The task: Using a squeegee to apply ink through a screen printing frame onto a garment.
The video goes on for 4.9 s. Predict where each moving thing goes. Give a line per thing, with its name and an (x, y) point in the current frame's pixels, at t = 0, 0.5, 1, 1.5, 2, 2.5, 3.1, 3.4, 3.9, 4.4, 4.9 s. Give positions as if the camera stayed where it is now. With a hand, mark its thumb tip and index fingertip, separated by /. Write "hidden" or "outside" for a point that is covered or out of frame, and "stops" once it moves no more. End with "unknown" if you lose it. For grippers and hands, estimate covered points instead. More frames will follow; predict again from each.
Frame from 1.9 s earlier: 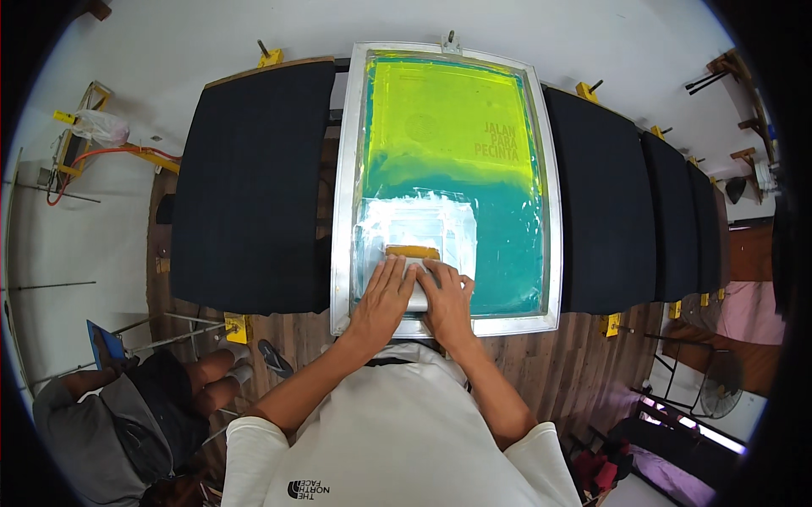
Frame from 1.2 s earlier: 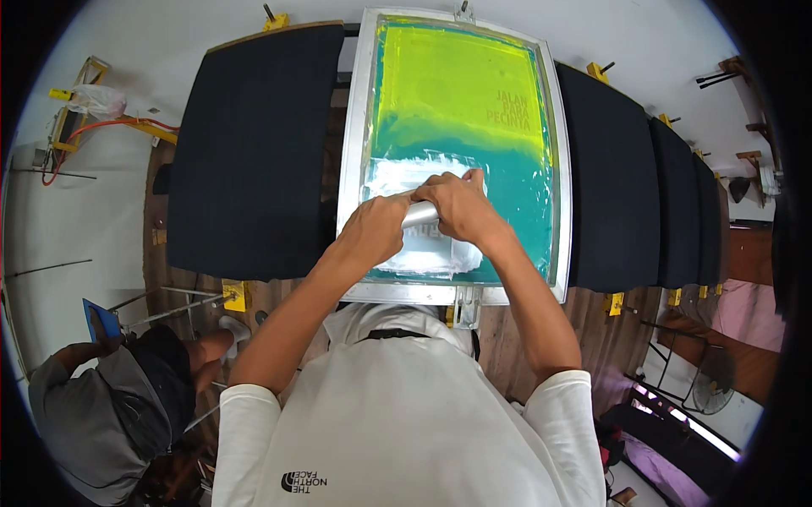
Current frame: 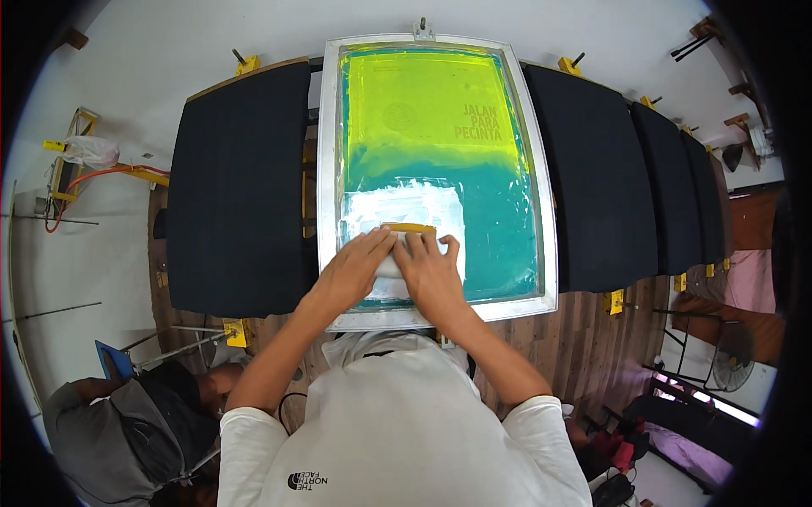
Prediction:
squeegee with aluminium handle and yellow blade: (403, 250) (401, 258) (400, 264) (401, 243) (404, 239) (412, 224) (438, 261) (435, 287) (402, 262) (431, 253) (430, 263)
left hand: (368, 273)/(393, 237) (376, 282)/(384, 249) (379, 281)/(389, 249) (399, 261)/(403, 229) (404, 256)/(408, 225) (386, 237)/(397, 212) (409, 270)/(424, 260) (400, 291)/(419, 281) (389, 282)/(405, 250) (405, 266)/(427, 235) (402, 282)/(421, 248)
right hand: (414, 268)/(399, 243) (411, 266)/(396, 256) (423, 274)/(400, 257) (429, 272)/(409, 241) (426, 272)/(415, 245) (433, 227)/(410, 213) (458, 273)/(445, 254) (455, 300)/(441, 278) (427, 283)/(409, 256) (450, 268)/(436, 245) (443, 273)/(429, 255)

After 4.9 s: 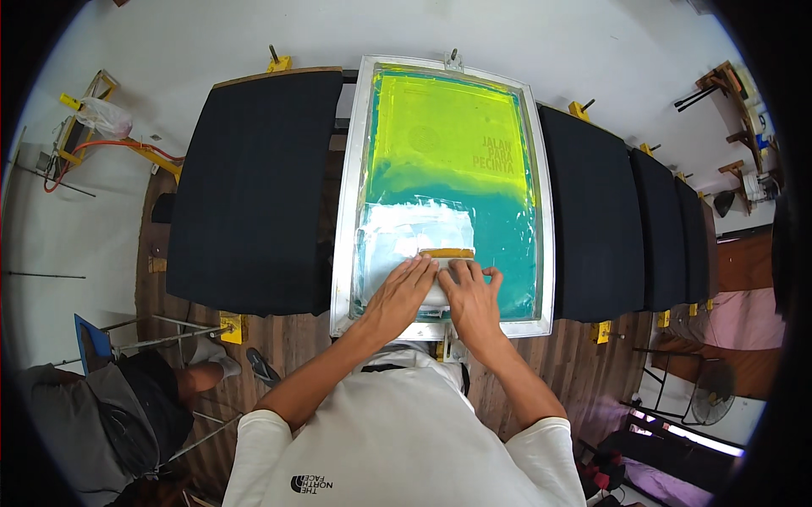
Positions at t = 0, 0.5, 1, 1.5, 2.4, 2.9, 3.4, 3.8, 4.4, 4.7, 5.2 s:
squeegee with aluminium handle and yellow blade: (440, 278) (421, 226) (427, 256) (421, 304) (418, 252) (413, 304) (410, 307) (406, 246) (408, 297) (411, 255) (407, 296)
left hand: (411, 295)/(433, 263) (392, 230)/(410, 218) (394, 263)/(416, 249) (394, 314)/(413, 293) (392, 268)/(412, 243) (387, 315)/(409, 290) (376, 332)/(403, 300) (386, 256)/(408, 230) (381, 310)/(406, 279) (386, 270)/(410, 243) (382, 311)/(404, 280)
right hand: (453, 288)/(441, 270) (444, 235)/(432, 219) (449, 265)/(436, 247) (445, 317)/(429, 293) (442, 269)/(430, 246) (435, 314)/(426, 295) (424, 322)/(418, 303) (426, 256)/(418, 238) (428, 308)/(417, 284) (428, 269)/(422, 251) (431, 310)/(418, 284)

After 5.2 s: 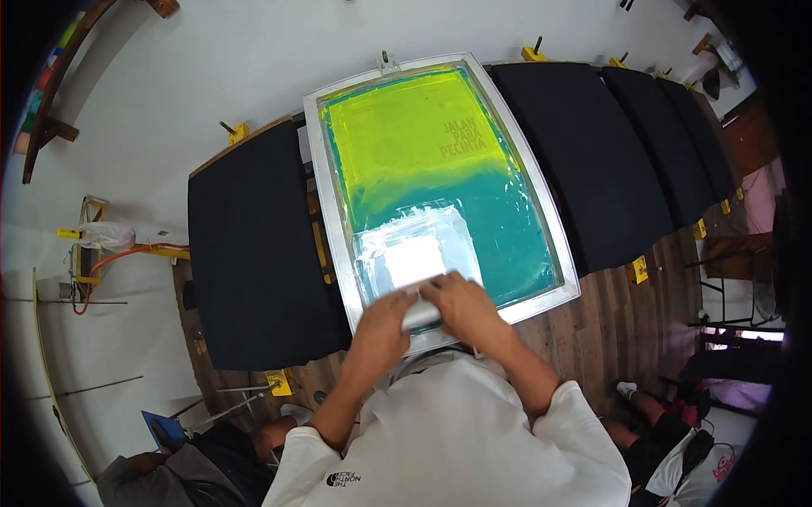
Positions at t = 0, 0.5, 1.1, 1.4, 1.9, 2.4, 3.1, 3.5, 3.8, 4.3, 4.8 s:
squeegee with aluminium handle and yellow blade: (420, 308) (427, 311) (417, 267) (417, 269) (417, 275) (419, 281) (422, 292) (425, 298) (426, 303) (428, 309) (429, 318)
left hand: (401, 330)/(411, 294) (405, 334)/(419, 299) (390, 294)/(402, 256) (395, 293)/(406, 259) (397, 304)/(408, 267) (398, 308)/(410, 273) (400, 317)/(411, 282) (402, 319)/(417, 289) (404, 325)/(418, 294) (405, 330)/(418, 299) (406, 337)/(420, 307)
right hand: (449, 312)/(428, 292) (447, 315)/(434, 301) (439, 277)/(419, 256) (433, 277)/(418, 260) (443, 284)/(421, 263) (445, 290)/(422, 268) (446, 300)/(424, 281) (450, 304)/(428, 285) (452, 311)/(429, 288) (452, 319)/(430, 295) (453, 326)/(433, 305)

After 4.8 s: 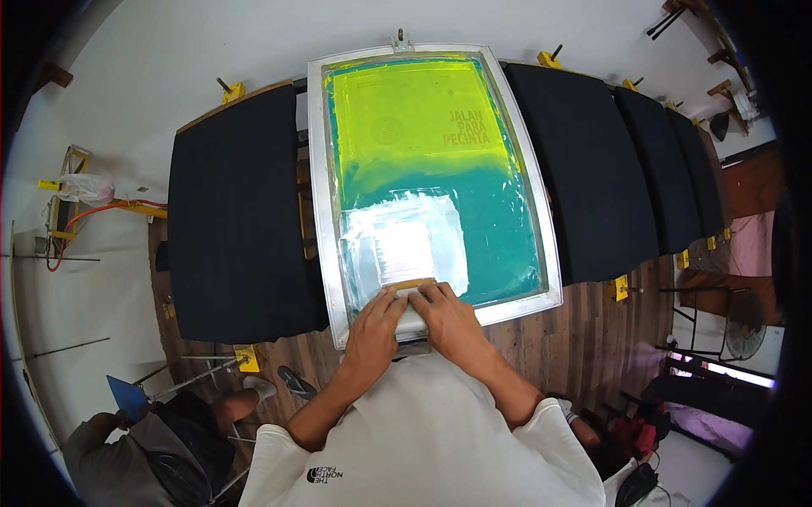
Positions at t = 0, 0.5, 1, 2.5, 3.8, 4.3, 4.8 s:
squeegee with aluminium handle and yellow blade: (410, 308) (411, 316) (408, 288) (414, 310) (400, 241) (415, 321) (402, 256)
left hand: (385, 324)/(402, 296) (386, 333)/(404, 305) (383, 303)/(400, 275) (386, 329)/(401, 297) (375, 255)/(390, 230) (389, 346)/(405, 308) (377, 274)/(391, 246)
right hand: (434, 320)/(415, 296) (435, 326)/(416, 303) (429, 291)/(415, 277) (440, 318)/(414, 293) (426, 250)/(405, 227) (443, 332)/(419, 304) (423, 262)/(404, 243)

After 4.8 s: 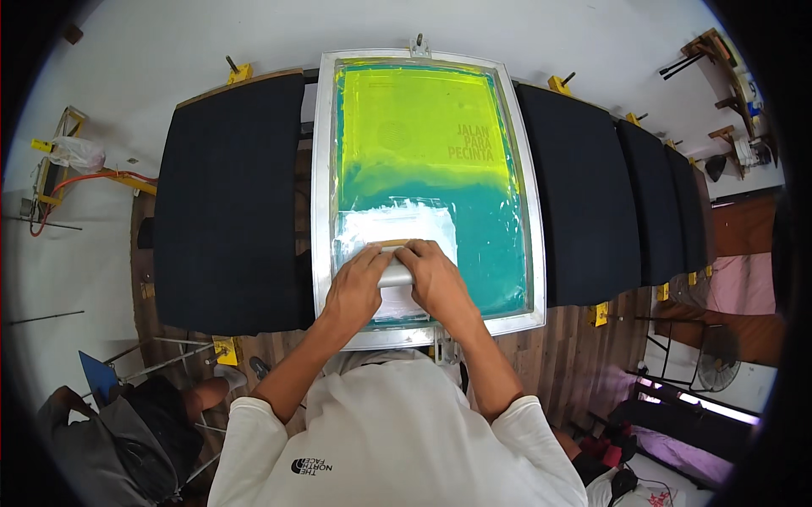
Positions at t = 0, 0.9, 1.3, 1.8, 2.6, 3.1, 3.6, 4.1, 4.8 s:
squeegee with aluminium handle and yellow blade: (396, 265) (396, 269) (398, 280) (398, 286) (399, 301) (401, 308) (402, 320) (400, 331) (396, 237)
left hand: (368, 281)/(386, 254) (369, 295)/(389, 259) (371, 299)/(392, 268) (371, 309)/(391, 276) (371, 324)/(393, 291) (372, 330)/(394, 298) (374, 345)/(396, 310) (375, 353)/(394, 319) (375, 245)/(393, 226)
right hand: (416, 274)/(399, 253) (414, 280)/(402, 261) (417, 291)/(405, 270) (417, 299)/(404, 277) (420, 316)/(405, 293) (419, 318)/(409, 303) (422, 333)/(410, 309) (425, 343)/(409, 320) (419, 245)/(404, 229)

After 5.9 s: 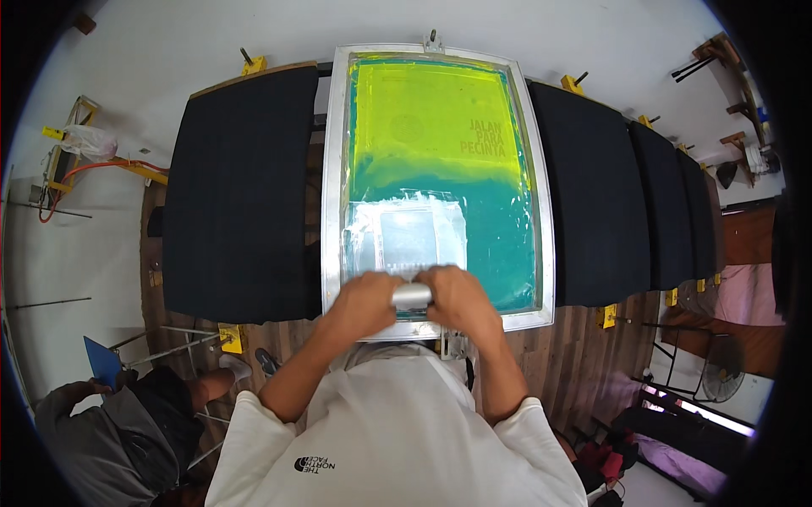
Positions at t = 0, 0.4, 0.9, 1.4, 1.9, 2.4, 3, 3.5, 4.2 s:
squeegee with aluminium handle and yellow blade: (411, 295) (409, 288) (414, 251) (422, 278) (428, 309) (415, 251) (416, 258) (409, 294) (400, 255)
left hand: (385, 305)/(403, 287) (382, 307)/(403, 275) (388, 259)/(404, 239) (393, 289)/(407, 268) (398, 318)/(409, 300) (389, 254)/(404, 240) (387, 270)/(408, 252) (384, 302)/(405, 284) (380, 260)/(399, 239)
right hand: (437, 303)/(420, 284) (432, 312)/(417, 279) (435, 262)/(420, 239) (440, 288)/(421, 265) (445, 319)/(428, 296) (430, 257)/(421, 238) (439, 268)/(425, 253) (427, 303)/(418, 285) (423, 263)/(412, 243)

